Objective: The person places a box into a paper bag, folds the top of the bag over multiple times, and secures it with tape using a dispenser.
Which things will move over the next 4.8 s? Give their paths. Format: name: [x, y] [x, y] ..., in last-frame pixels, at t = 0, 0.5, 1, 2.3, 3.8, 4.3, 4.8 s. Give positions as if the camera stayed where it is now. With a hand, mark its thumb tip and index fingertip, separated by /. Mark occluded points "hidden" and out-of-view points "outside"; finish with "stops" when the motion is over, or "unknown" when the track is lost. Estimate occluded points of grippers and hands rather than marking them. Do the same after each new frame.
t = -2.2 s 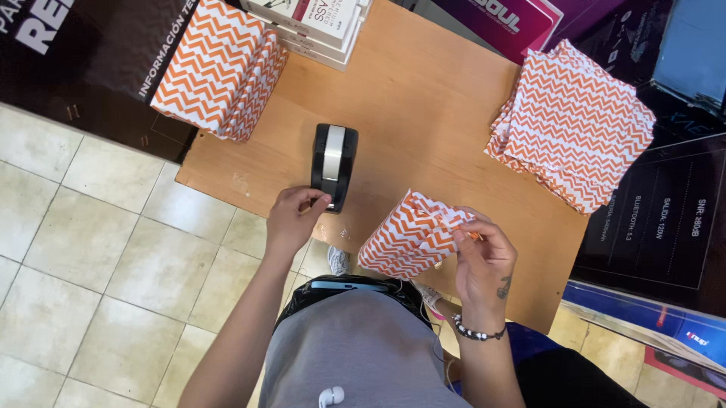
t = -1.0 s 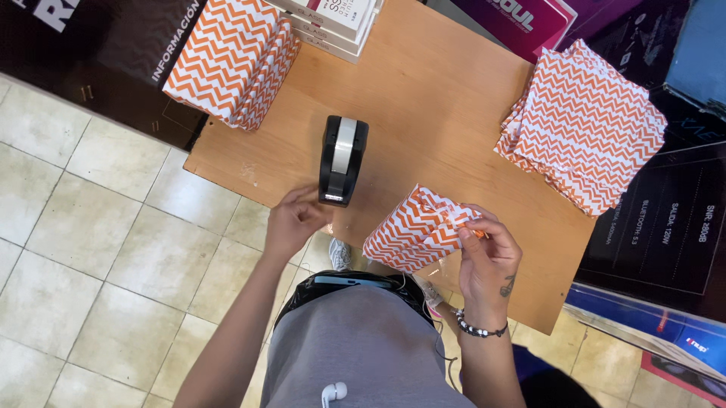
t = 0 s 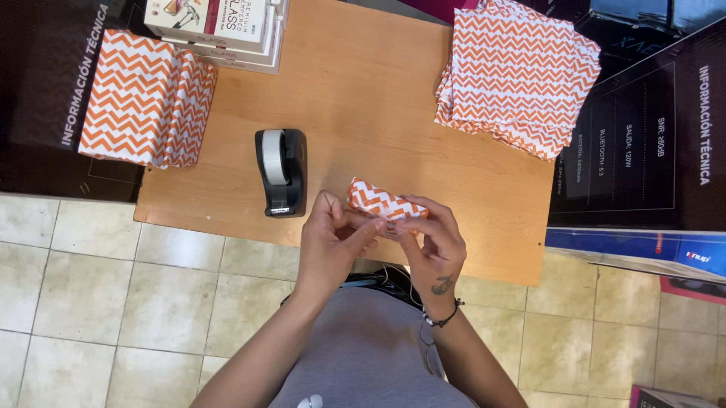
orange chevron wrapped package: [383, 206] [389, 223] [440, 241] [144, 100] [134, 82] stops
left hand: [383, 221]/[346, 218] [393, 237]/[393, 238] [433, 256]/[442, 232] [87, 178]/[93, 160] [160, 198]/[180, 192] [225, 121]/[241, 138] [230, 36]/[248, 45]
right hand: [400, 224]/[400, 224] [408, 245]/[409, 243] [454, 250]/[455, 244] [196, 56]/[199, 38] [250, 16]/outside outside [412, 66]/[420, 30]

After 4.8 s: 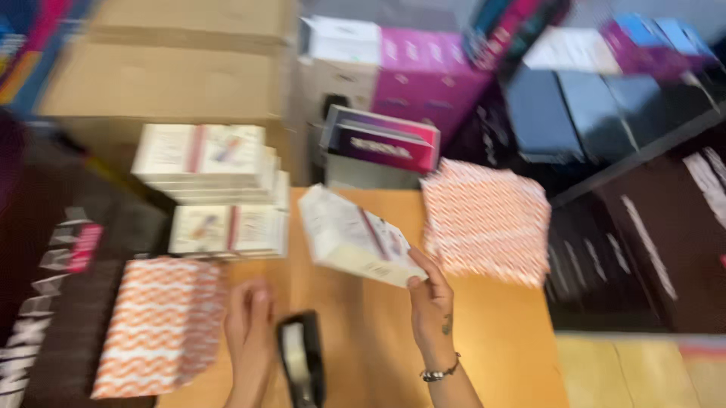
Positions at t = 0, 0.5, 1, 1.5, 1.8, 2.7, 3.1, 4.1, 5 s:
white tempered glass box: [361, 239] [565, 338] [564, 321] [657, 333] [518, 388] [455, 382] [464, 327] [445, 365] [459, 351]
orange chevron paper bag: [490, 224] [475, 237] [499, 244] [475, 357] [416, 384] [436, 372] [434, 370] [437, 361] [448, 363]
left hand: [250, 295]/[263, 291] [439, 287]/[453, 257] [456, 271]/[463, 269] [410, 285]/[412, 286] [381, 322]/[370, 294] [393, 394]/[364, 378] [396, 396]/[365, 375] [396, 390]/[367, 372] [440, 389]/[437, 386]
right hand: [406, 283]/[407, 255] [585, 389]/[579, 374] [598, 371]/[585, 353] [698, 403]/[694, 376] [564, 392]/[558, 360] [456, 350]/[442, 327] [488, 353]/[487, 328] outside/[448, 367] outside/[459, 370]

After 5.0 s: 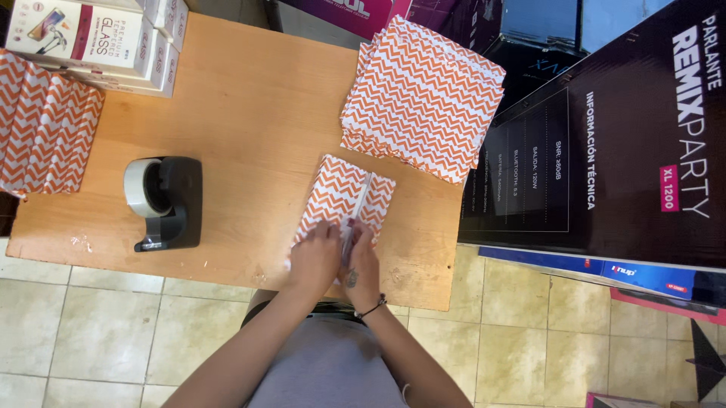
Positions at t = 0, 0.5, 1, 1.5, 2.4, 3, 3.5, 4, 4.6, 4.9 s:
white tempered glass box: [358, 206] [326, 218] [321, 222] [309, 219] [308, 216] [306, 215] [296, 217] [299, 216] stops
orange chevron paper bag: [344, 215] [313, 214] [311, 218] [309, 213] [303, 208] stops
left hand: [334, 239]/[333, 237] [307, 232]/[307, 213] [296, 230]/[309, 217] [321, 267]/[319, 251] [287, 219]/[293, 215] [283, 219]/[290, 216] [138, 244]/[128, 241] [154, 237]/[156, 237] [161, 256]/[161, 259] [161, 256]/[160, 258]
right hand: [334, 255]/[354, 224] [328, 279]/[325, 253] [346, 230]/[341, 211] [342, 213]/[333, 204] [337, 216]/[328, 207] [337, 217]/[326, 208] [332, 221]/[323, 211] [335, 218]/[323, 208] stops

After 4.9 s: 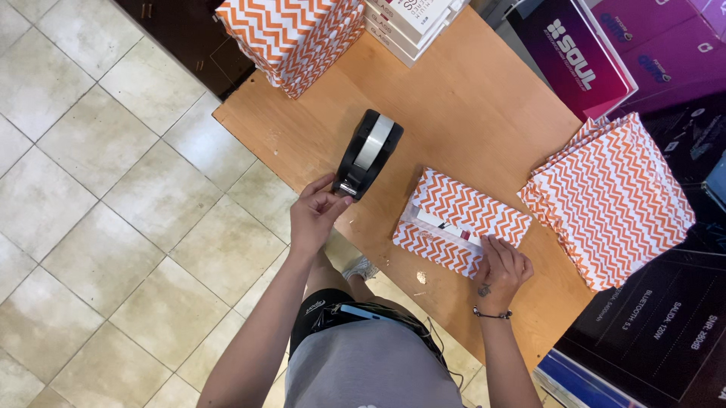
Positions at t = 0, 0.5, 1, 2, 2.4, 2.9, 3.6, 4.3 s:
white tempered glass box: [455, 231] [456, 231] [471, 239] [468, 240] hidden hidden hidden hidden
orange chevron paper bag: [462, 226] [462, 225] [465, 228] [469, 230] [473, 234] [479, 225] [464, 230] [472, 244]
left hand: [350, 199]/[345, 199] [398, 231]/[395, 227] [468, 234]/[470, 240] [457, 236]/[447, 249] [475, 247]/[492, 217] [476, 247]/[484, 219] [431, 251]/[435, 232] [449, 223]/[447, 205]
right hand: [489, 251]/[483, 238] [485, 255]/[481, 240] [485, 255]/[483, 239] [491, 255]/[486, 241] [487, 261]/[492, 248] [488, 260]/[491, 262] [478, 250]/[486, 246] [466, 268]/[469, 274]

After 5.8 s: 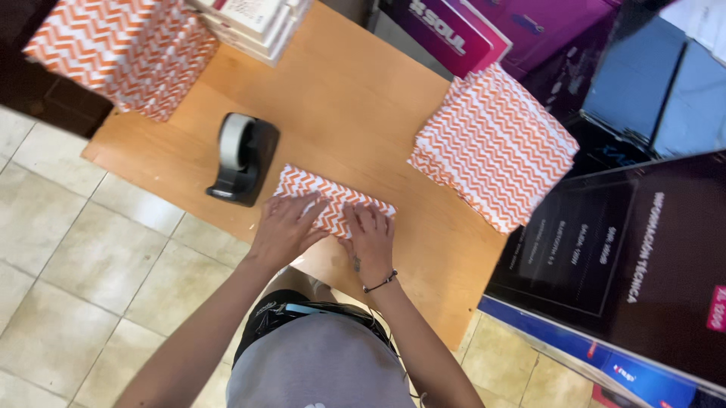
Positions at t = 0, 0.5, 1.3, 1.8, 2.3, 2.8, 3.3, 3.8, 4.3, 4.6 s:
orange chevron paper bag: [334, 204] [333, 204] [334, 206] [333, 206] [333, 207] [327, 208] [328, 207] [330, 207] [335, 206] [354, 231]
left hand: [330, 232]/[330, 203] [228, 178]/[227, 178] [225, 203]/[220, 197] [224, 204]/[219, 200] [227, 223]/[217, 212] [329, 205]/[328, 209] [333, 203]/[330, 208] [323, 203]/[317, 214] [312, 238]/[345, 187] [334, 251]/[342, 208]
right hand: [337, 235]/[347, 205] [342, 239]/[344, 204] [338, 239]/[346, 204] [338, 239]/[343, 205] [337, 239]/[345, 204] [337, 236]/[349, 199] [339, 237]/[345, 200] [340, 231]/[335, 206] [333, 258]/[335, 256] [356, 253]/[382, 248]

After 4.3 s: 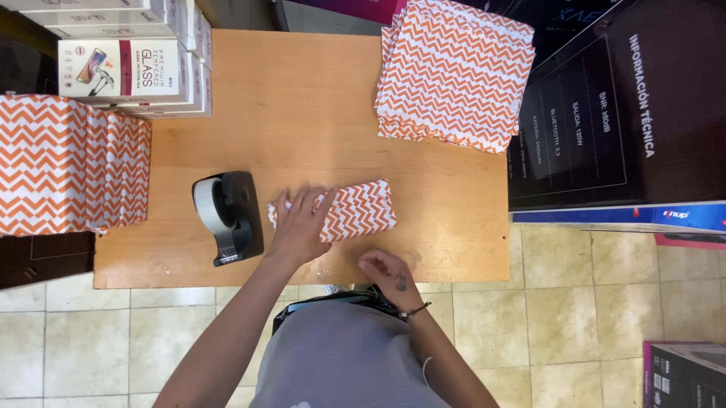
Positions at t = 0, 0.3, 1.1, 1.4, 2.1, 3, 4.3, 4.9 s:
white tempered glass box: hidden hidden [359, 251] [367, 253] [384, 259] [375, 243] hidden hidden
orange chevron paper bag: [335, 213] [362, 227] [339, 234] [342, 233] [388, 246] [388, 256] [394, 246] [385, 256]
left hand: [330, 251]/[334, 192] [354, 255]/[340, 217] [365, 257]/[342, 240] [394, 291]/[383, 263] [400, 249]/[388, 243] [391, 245]/[380, 248] [344, 238]/[348, 237] [367, 264]/[358, 235]
right hand: [357, 260]/[358, 256] [375, 243]/[396, 226] [402, 242]/[398, 212] [422, 244]/[430, 226] [424, 243]/[434, 244] [425, 274]/[413, 259] [411, 271]/[401, 270] [419, 256]/[410, 246]

